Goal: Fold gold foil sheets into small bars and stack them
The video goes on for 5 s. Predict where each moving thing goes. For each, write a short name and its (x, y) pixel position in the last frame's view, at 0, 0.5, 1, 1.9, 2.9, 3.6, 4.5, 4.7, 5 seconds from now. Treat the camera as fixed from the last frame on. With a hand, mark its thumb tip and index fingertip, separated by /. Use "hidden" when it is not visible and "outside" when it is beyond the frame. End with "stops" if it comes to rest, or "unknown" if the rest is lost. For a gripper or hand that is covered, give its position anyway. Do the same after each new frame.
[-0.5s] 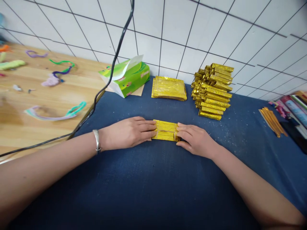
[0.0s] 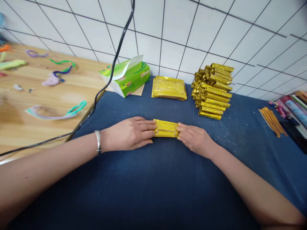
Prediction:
left hand: (150, 140)/(156, 137) (150, 136)/(155, 137) (153, 131)/(153, 134) (152, 129)/(153, 131) (152, 137)/(161, 135) (153, 139)/(161, 136) (151, 137)/(159, 134) stops
right hand: (181, 139)/(179, 137) (180, 143)/(178, 139) (181, 135)/(179, 137) (180, 134)/(180, 133) (179, 137)/(173, 135) (179, 139)/(170, 135) (183, 137)/(177, 137) stops

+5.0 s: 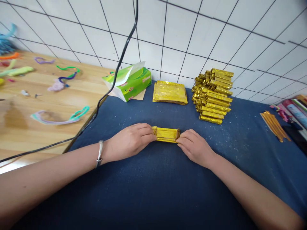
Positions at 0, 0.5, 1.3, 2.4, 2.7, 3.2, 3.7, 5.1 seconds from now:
left hand: (152, 141)/(157, 140) (151, 147)/(156, 147) (152, 148)/(156, 147) (153, 132)/(156, 133) (154, 130)/(157, 130) (152, 133)/(157, 135) (154, 133)/(155, 134) (155, 138)/(152, 139)
right hand: (181, 145)/(177, 143) (182, 144)/(177, 143) (183, 144)/(177, 143) (183, 134)/(179, 134) (182, 131)/(178, 131) (182, 131)/(178, 132) (181, 131)/(177, 132) (180, 135)/(179, 136)

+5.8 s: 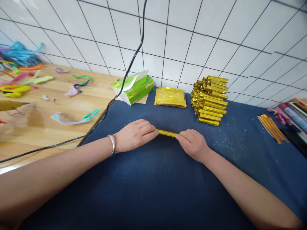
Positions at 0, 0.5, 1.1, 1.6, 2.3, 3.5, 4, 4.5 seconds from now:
gold foil sheet: (166, 134) (165, 136) (165, 136) (164, 135) (164, 135) (171, 129) (196, 99) (203, 105)
left hand: (152, 135)/(158, 134) (153, 143)/(159, 140) (160, 149)/(163, 139) (159, 153)/(164, 139) (148, 138)/(157, 137) (164, 126)/(159, 122) (199, 100)/(206, 90) (211, 106)/(215, 112)
right hand: (180, 139)/(176, 137) (179, 143)/(176, 143) (174, 149)/(170, 140) (170, 151)/(166, 137) (181, 144)/(173, 140) (181, 134)/(181, 135) (189, 109)/(182, 112) unknown

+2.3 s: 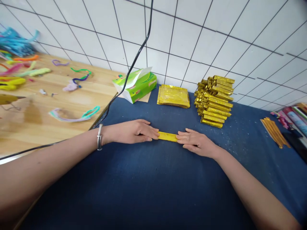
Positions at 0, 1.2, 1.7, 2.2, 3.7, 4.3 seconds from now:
gold foil sheet: (167, 137) (176, 131) (209, 104) (218, 112) (185, 97) (176, 115)
left hand: (151, 139)/(161, 139) (170, 129)/(165, 124) (214, 107)/(224, 97) (228, 115)/(229, 120) (181, 91)/(179, 92) (180, 119)/(177, 119)
right hand: (185, 146)/(176, 142) (185, 136)/(186, 137) (199, 113)/(190, 116) unknown

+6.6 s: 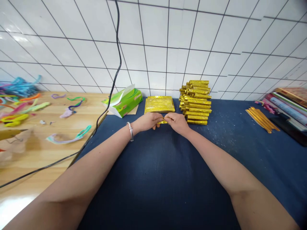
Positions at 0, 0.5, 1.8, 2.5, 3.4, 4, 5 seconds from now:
gold foil sheet: (163, 121) (161, 120) (157, 114) (161, 113) (154, 127) (152, 138) (152, 142)
left hand: (163, 120)/(160, 125) (157, 121)/(157, 124) (150, 115)/(155, 108) (154, 112)/(158, 111) (150, 129)/(152, 127) (141, 140)/(145, 138) (138, 158)/(145, 147)
right hand: (166, 119)/(165, 122) (166, 119)/(162, 119) (167, 117)/(163, 114) (170, 115)/(167, 113) (159, 128)/(157, 128) (164, 139)/(160, 137) (169, 155)/(163, 145)

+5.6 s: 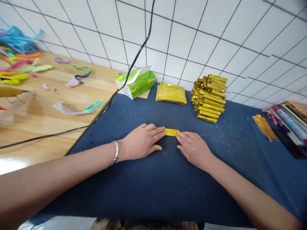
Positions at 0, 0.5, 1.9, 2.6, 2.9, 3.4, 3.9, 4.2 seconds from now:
left hand: (162, 147)/(166, 133) (159, 154)/(165, 138) (155, 149)/(167, 134) (147, 137)/(157, 135) (145, 136)/(153, 135) (151, 134)/(158, 130) (151, 129)/(158, 125) (150, 133)/(157, 133)
right hand: (180, 146)/(176, 138) (146, 154)/(154, 127) (174, 148)/(170, 132) (185, 143)/(176, 134) (187, 142)/(179, 135) (188, 137)/(183, 132) (182, 142)/(177, 135) (181, 139)/(177, 135)

